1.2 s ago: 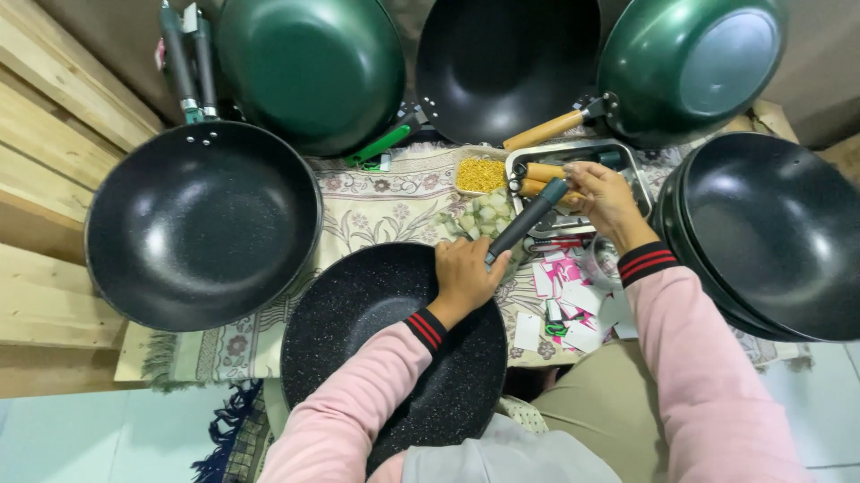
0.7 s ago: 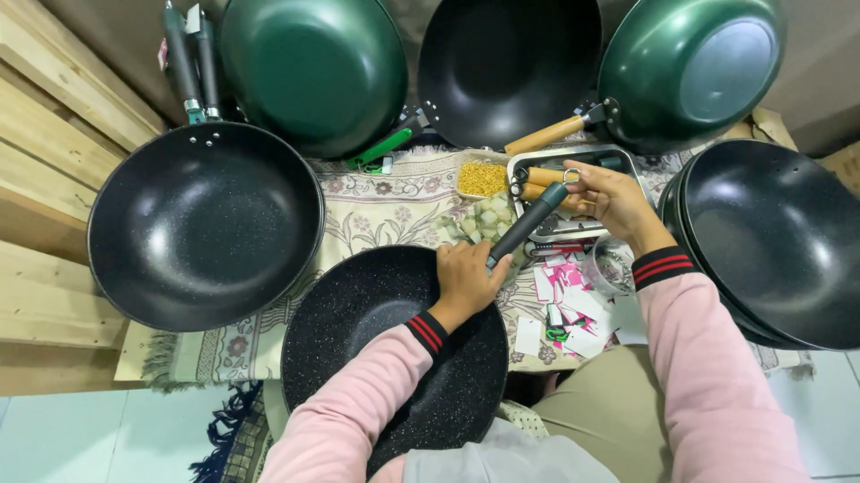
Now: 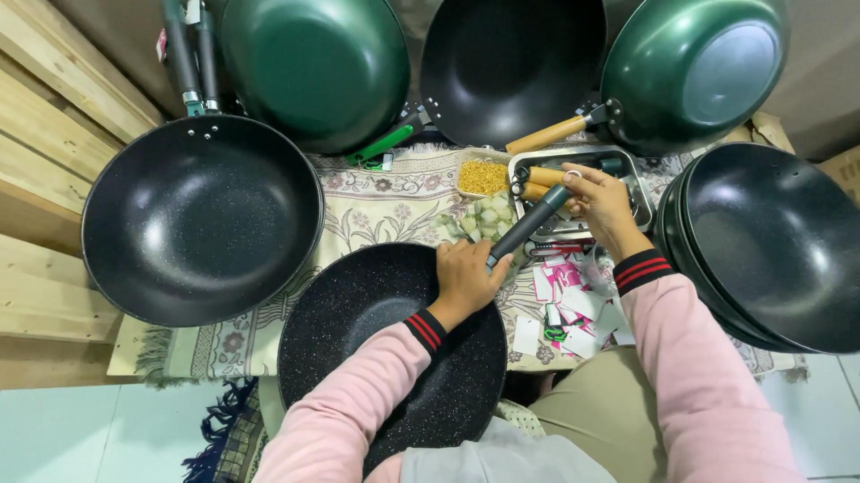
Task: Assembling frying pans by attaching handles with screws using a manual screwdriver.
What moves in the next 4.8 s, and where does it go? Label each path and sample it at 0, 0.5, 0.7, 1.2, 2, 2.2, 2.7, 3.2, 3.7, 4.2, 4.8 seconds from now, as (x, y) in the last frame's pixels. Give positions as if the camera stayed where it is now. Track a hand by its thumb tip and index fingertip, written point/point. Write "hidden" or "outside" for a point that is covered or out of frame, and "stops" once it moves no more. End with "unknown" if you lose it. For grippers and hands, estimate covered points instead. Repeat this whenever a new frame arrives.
right hand: (562, 175)/(566, 166) (575, 177)/(569, 169) (567, 173)/(567, 172) (568, 175)/(565, 170) (560, 180)/(566, 173) (560, 178)/(565, 171) (564, 176)/(567, 171) (563, 178)/(566, 172) (566, 177)/(562, 172) (577, 187)/(568, 170) (567, 175)/(565, 166)

